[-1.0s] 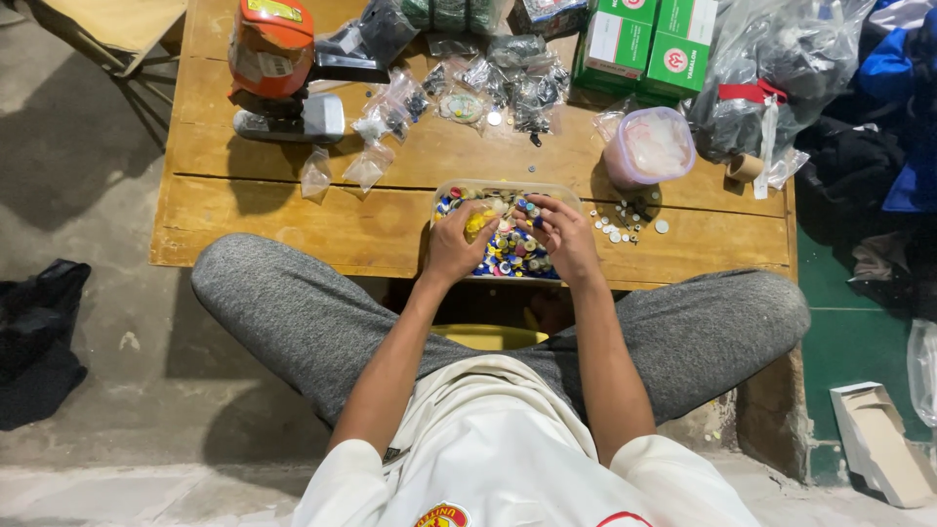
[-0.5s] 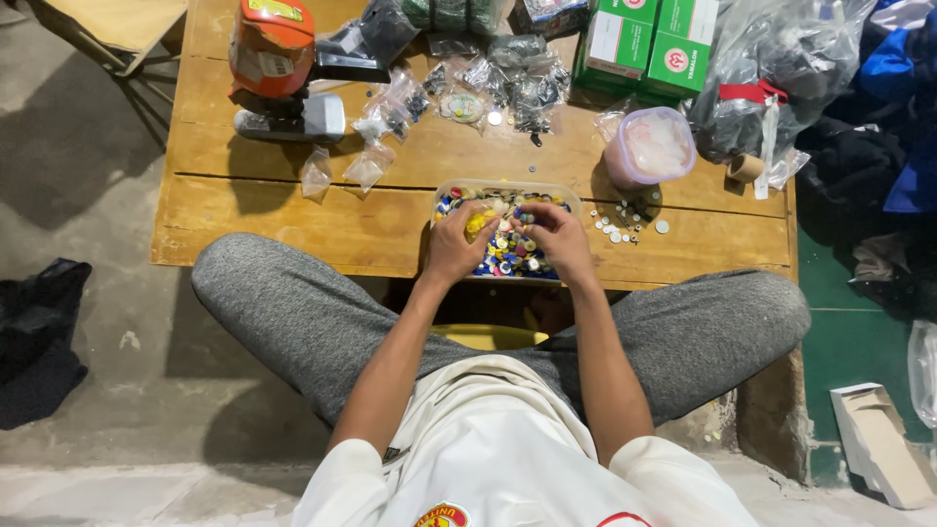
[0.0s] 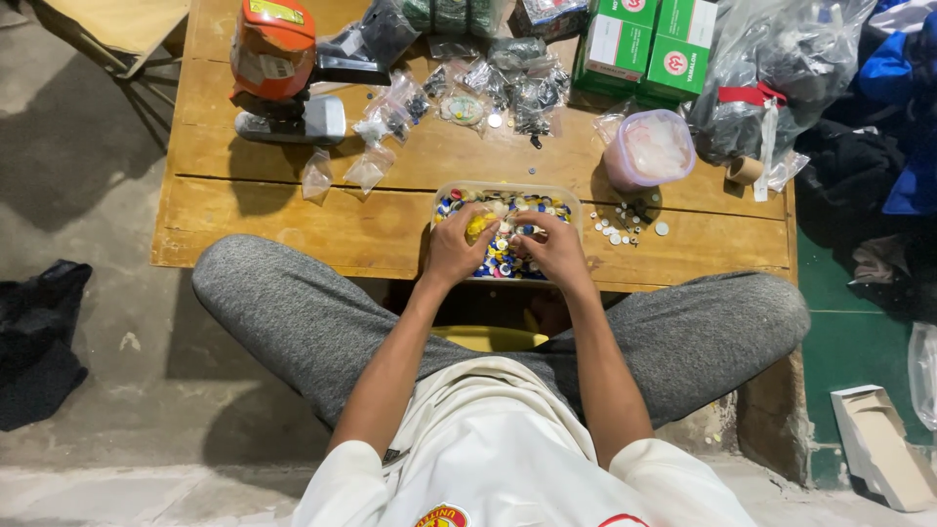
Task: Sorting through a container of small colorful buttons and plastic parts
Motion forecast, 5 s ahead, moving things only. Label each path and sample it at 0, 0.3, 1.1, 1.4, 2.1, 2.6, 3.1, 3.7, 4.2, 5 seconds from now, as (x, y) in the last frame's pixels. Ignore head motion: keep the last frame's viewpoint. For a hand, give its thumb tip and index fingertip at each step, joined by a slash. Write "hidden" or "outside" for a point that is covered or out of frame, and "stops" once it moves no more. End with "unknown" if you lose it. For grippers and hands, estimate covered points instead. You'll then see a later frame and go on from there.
left hand: (500, 225)/(490, 215) (502, 226)/(491, 216) (509, 245)/(509, 223) (508, 240)/(503, 219) (484, 227)/(477, 194) (496, 229)/(479, 196) (499, 228)/(475, 197) (501, 226)/(485, 205) (499, 222)/(485, 200) (500, 220)/(484, 213)
right hand: (511, 240)/(509, 220) (512, 240)/(510, 231) (505, 226)/(506, 218) (522, 216)/(517, 208) (484, 259)/(484, 242) (505, 243)/(495, 230) (512, 234)/(506, 221) (519, 231)/(518, 219) (521, 228)/(521, 213) (536, 215)/(531, 201)

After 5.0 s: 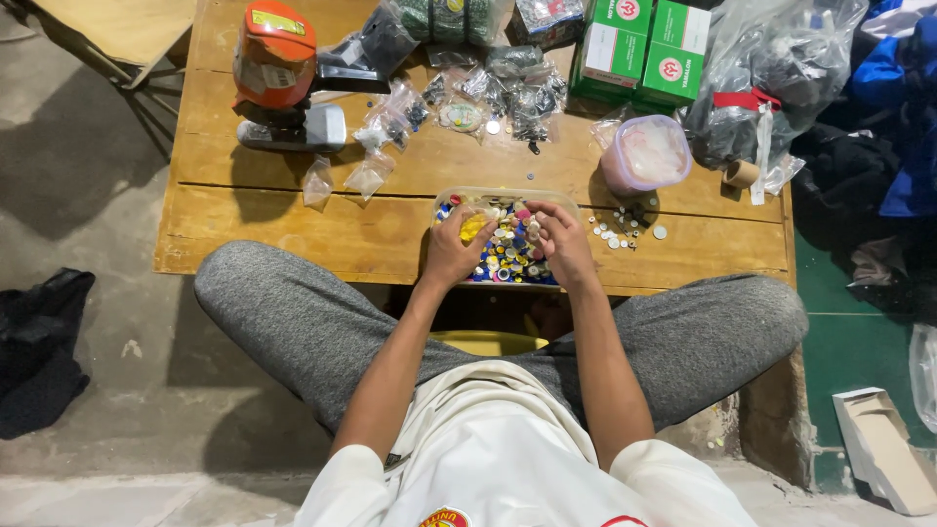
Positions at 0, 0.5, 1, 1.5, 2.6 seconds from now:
right hand: (534, 219)/(529, 205) (515, 231)/(508, 217) (487, 243)/(489, 237) (499, 237)/(503, 230) (505, 226)/(502, 218)

